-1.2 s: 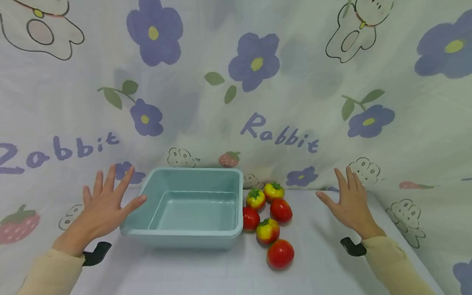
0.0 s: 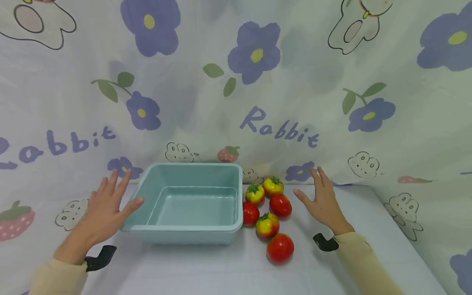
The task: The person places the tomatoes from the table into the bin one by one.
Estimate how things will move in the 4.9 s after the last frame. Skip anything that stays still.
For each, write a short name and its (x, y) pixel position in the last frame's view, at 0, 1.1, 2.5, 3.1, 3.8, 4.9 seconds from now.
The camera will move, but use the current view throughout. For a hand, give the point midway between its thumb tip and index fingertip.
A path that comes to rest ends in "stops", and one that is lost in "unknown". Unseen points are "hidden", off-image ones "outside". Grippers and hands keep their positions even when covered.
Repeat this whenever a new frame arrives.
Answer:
red and yellow tomato: (280, 206) (280, 204) (285, 195) (276, 188) (257, 183) (229, 194)
left hand: (124, 186) (137, 193) (134, 202) stops
right hand: (296, 181) (274, 201) (276, 196) (268, 188) (249, 184) (220, 198)

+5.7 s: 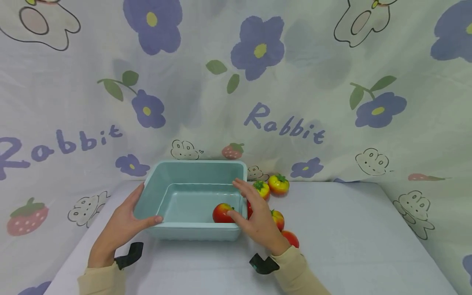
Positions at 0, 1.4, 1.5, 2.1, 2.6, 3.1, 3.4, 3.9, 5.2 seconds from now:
red and yellow tomato: (279, 185) (279, 185) (279, 185) (279, 185) (279, 185) (278, 184) (279, 183) (279, 183) (273, 176)
right hand: (221, 198) (264, 172) (267, 170) (272, 169) (272, 173) (270, 179) (269, 182) (269, 182) (266, 176)

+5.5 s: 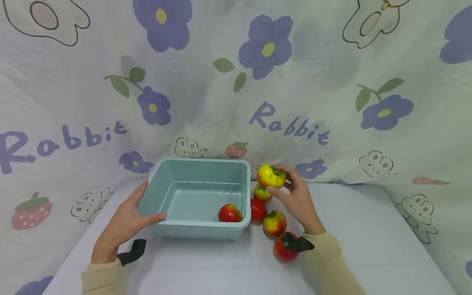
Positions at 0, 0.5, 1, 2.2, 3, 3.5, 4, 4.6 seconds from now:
red and yellow tomato: (271, 177) (256, 183) (235, 188) (205, 193) stops
right hand: (264, 177) (247, 185) (225, 192) (209, 203) (232, 185) (249, 174) (257, 172) (259, 172)

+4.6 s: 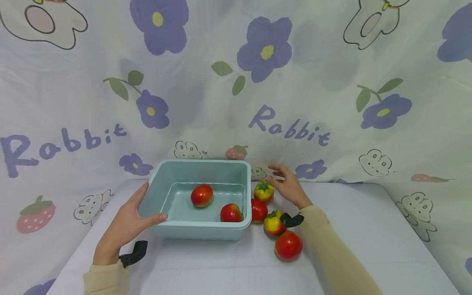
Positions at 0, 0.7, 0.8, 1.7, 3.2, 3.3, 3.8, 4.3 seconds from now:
red and yellow tomato: (264, 192) (264, 187) (264, 188) (264, 192) (267, 177) (267, 176) (259, 176) (245, 183)
right hand: (259, 173) (260, 181) (259, 183) (259, 188) (262, 175) (262, 175) (253, 177) (238, 185)

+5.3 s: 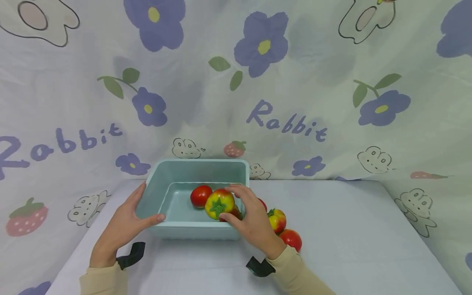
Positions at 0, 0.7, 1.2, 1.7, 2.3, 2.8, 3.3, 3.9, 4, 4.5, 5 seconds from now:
red and yellow tomato: (220, 204) (187, 213) stops
red and yellow tomato: (263, 205) (263, 205) (263, 205) (263, 205) (263, 205) (259, 210) (258, 207) (259, 203) (259, 202) (261, 192) (263, 186)
right hand: (214, 203) (236, 187) (250, 180) (252, 180) (248, 190) (244, 201) (245, 209) (246, 204) (247, 202) (252, 192) (254, 186)

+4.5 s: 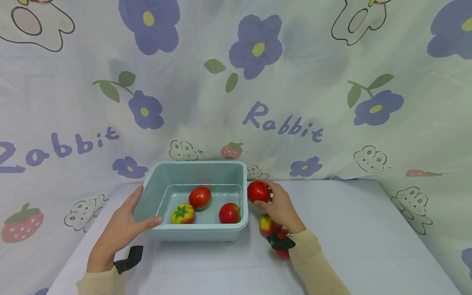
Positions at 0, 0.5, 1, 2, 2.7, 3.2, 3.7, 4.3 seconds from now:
red and yellow tomato: (258, 193) (259, 186) (260, 181) (241, 188) (226, 198) (223, 212) (196, 216) (196, 216)
right hand: (250, 193) (251, 187) (251, 181) (232, 190) (216, 202) (214, 204) (226, 197) (243, 187)

